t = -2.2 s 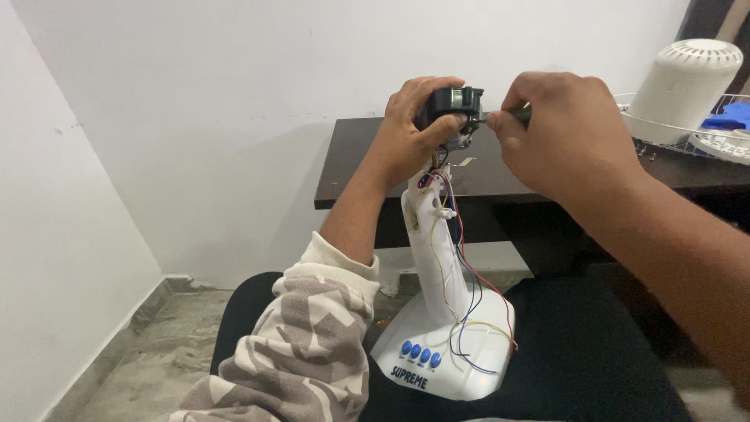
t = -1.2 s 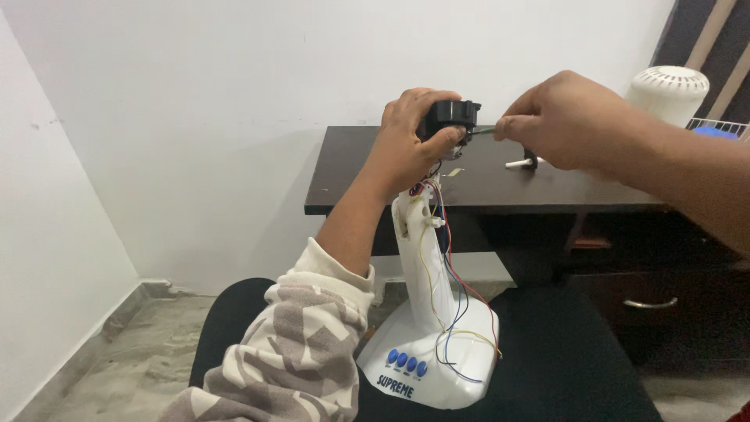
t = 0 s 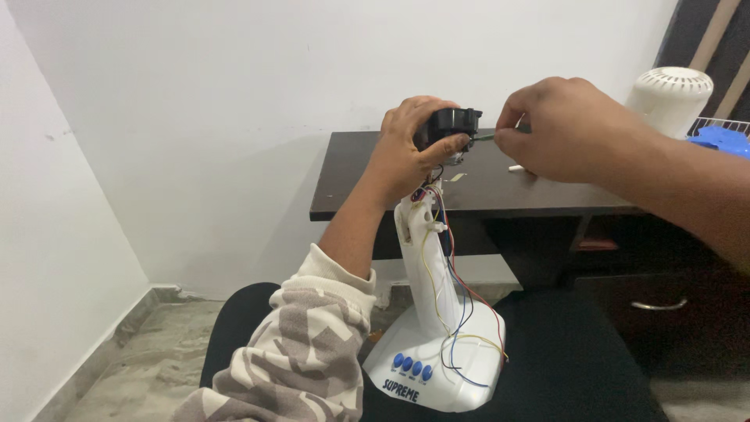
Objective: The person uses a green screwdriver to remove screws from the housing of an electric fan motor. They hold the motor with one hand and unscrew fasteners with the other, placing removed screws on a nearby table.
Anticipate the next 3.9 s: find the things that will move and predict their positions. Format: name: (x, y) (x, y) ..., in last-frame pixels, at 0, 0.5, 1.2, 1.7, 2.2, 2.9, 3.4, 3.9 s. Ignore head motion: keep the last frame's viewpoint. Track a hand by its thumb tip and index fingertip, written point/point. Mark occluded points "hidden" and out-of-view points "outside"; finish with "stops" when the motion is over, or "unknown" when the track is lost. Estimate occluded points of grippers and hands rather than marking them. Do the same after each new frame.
green screwdriver: (495, 134) (496, 133) (500, 124) (503, 123) (510, 124) (505, 129) (511, 136) (519, 127)
black and silver fan motor: (446, 130) (447, 129) (447, 128) (454, 125) (467, 124) (466, 126) (466, 131) (459, 128)
left hand: (470, 144)/(455, 115) (472, 146)/(447, 111) (466, 135)/(452, 119) (469, 131)/(457, 116) (484, 129)/(469, 118) (480, 127)/(467, 119) (481, 135)/(465, 119) (485, 137)/(461, 120)
right hand: (505, 137)/(513, 137) (501, 140)/(511, 137) (502, 136)/(505, 128) (519, 109)/(523, 121) (521, 110)/(529, 127) (513, 124)/(523, 135) (516, 133)/(525, 137) (530, 106)/(517, 139)

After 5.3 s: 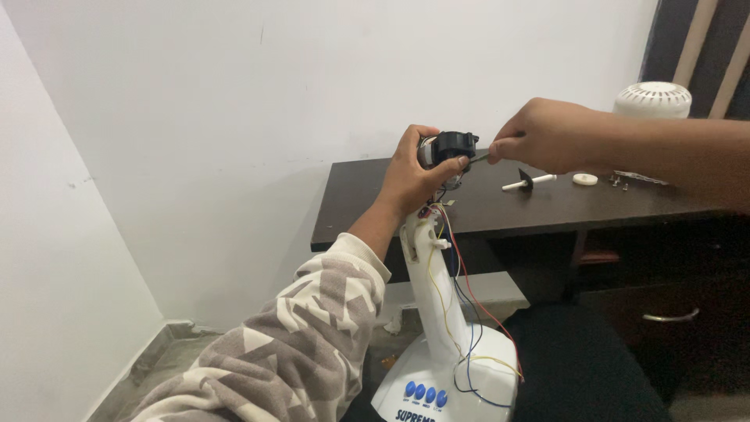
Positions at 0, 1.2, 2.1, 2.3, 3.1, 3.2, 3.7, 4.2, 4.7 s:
green screwdriver: (485, 156) (495, 155) (479, 156) (479, 157) (483, 155) (483, 156) (478, 157) (479, 152) (517, 145)
right hand: (499, 152)/(506, 164) (514, 139)/(496, 164) (497, 165)/(505, 167) (500, 162)/(505, 166) (506, 157)/(504, 159) (510, 160)/(500, 159) (514, 175)/(518, 161) (485, 147)/(499, 162) (501, 154)/(505, 149)

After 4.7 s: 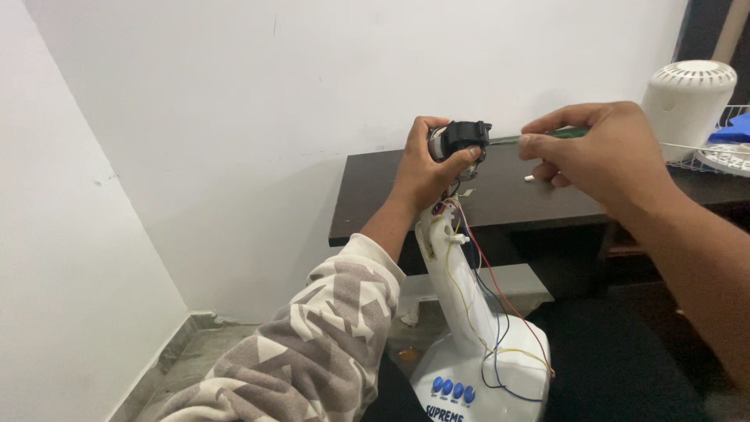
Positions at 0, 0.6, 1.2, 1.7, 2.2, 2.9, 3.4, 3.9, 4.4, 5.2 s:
green screwdriver: (545, 136) (533, 149) (512, 145) (512, 148) (502, 146) (521, 156) (546, 282) (577, 256) (517, 158) hidden
black and silver fan motor: (458, 143) (460, 143) (465, 142) (469, 142) (463, 141) (457, 145) (460, 156) (447, 153) (433, 140) (570, 164)
white fan stand with blue buttons: (470, 326) (470, 326) (470, 326) (470, 326) (470, 326) (469, 331) (464, 332) (461, 327) (468, 324) (497, 338)
left hand: (474, 156)/(446, 127) (476, 155)/(449, 127) (482, 155)/(449, 128) (490, 157)/(453, 128) (486, 155)/(448, 131) (486, 135)/(445, 129) (471, 159)/(450, 135) (441, 132)/(441, 131) (380, 85)/(397, 122) (499, 124)/(557, 117)
right hand: (528, 146)/(531, 141) (522, 152)/(533, 155) (527, 133)/(527, 154) (522, 142)/(520, 162) (518, 143)/(519, 156) (543, 160)/(533, 164) (532, 292)/(531, 284) (543, 255)/(541, 240) (460, 170)/(508, 136) (541, 188)/(539, 191)

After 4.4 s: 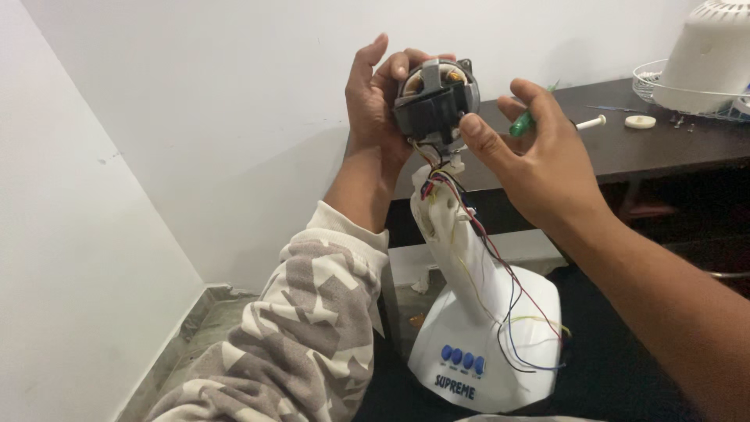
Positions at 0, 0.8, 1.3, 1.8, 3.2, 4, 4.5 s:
green screwdriver: (530, 115) hidden hidden hidden (527, 282) (635, 306) (677, 312)
black and silver fan motor: (436, 101) (591, 116) outside (748, 267) (506, 298) (595, 334) (583, 338)
white fan stand with blue buttons: (476, 295) (504, 308) (537, 293) (405, 248) (306, 369) (414, 410) (414, 410)
left hand: (375, 41)/(396, 83) (506, 71)/(576, 63) outside/(684, 229) (609, 363)/(590, 307) (474, 421)/(444, 349) (630, 316)/(610, 252) (621, 292)/(615, 316)
right hand: (467, 132)/(520, 92) (557, 145)/(556, 151) outside (737, 285)/(653, 300) (488, 323)/(516, 278) (569, 379)/(606, 279) (601, 371)/(655, 275)

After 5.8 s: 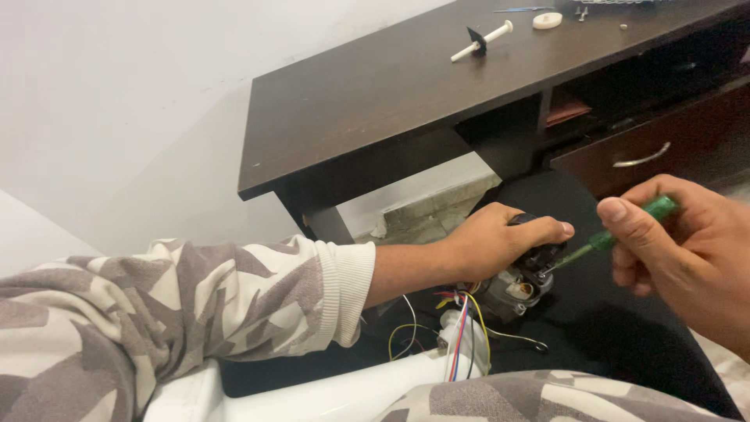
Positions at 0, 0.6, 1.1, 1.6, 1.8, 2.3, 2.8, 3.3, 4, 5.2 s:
green screwdriver: (607, 237) (607, 235) (615, 255) (587, 276) (581, 272) (577, 271) (574, 272) (607, 270) (599, 292) (587, 269)
left hand: (568, 233)/(535, 264) (569, 239)/(525, 270) (582, 246)/(534, 268) (585, 245)/(536, 267) (580, 243)/(537, 267) (577, 243)/(530, 270) (580, 245)/(533, 271) (589, 247)/(539, 274) (596, 258)/(542, 271) (580, 235)/(541, 264)
right hand: (617, 208)/(620, 229) (601, 220)/(623, 240) (604, 257)/(622, 269) (609, 268)/(619, 291) (591, 271)/(602, 294) (591, 277)/(617, 298) (612, 283)/(623, 295) (613, 288)/(607, 293) (622, 286)/(613, 310) (606, 290)/(613, 296)

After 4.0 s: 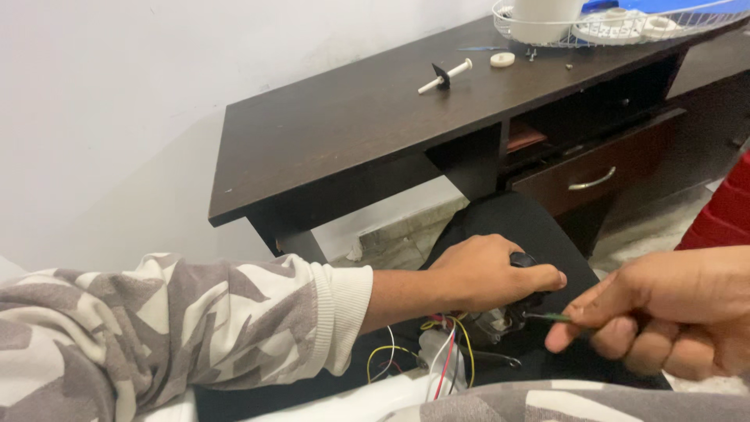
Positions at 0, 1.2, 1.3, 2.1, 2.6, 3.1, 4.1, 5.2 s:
green screwdriver: (565, 319) (552, 297) (571, 302) (587, 313) (559, 340) (525, 347) hidden (549, 280)
black and silver fan motor: (500, 309) (494, 304) (492, 305) (478, 302) (448, 297) (431, 295) (409, 277) (459, 307)
left hand: (559, 287)/(512, 299) (545, 265)/(511, 291) (541, 263)/(518, 287) (523, 258)/(488, 290) (473, 241)/(474, 274) (441, 234)/(451, 269) (417, 214)/(427, 243) (490, 244)/(489, 272)
right hand: (586, 313)/(578, 337) (570, 317)/(577, 323) (570, 318)/(578, 324) (573, 323)/(576, 311) (544, 344)/(544, 333) (495, 350)/(493, 354) (432, 331)/(454, 323) (550, 270)/(546, 280)

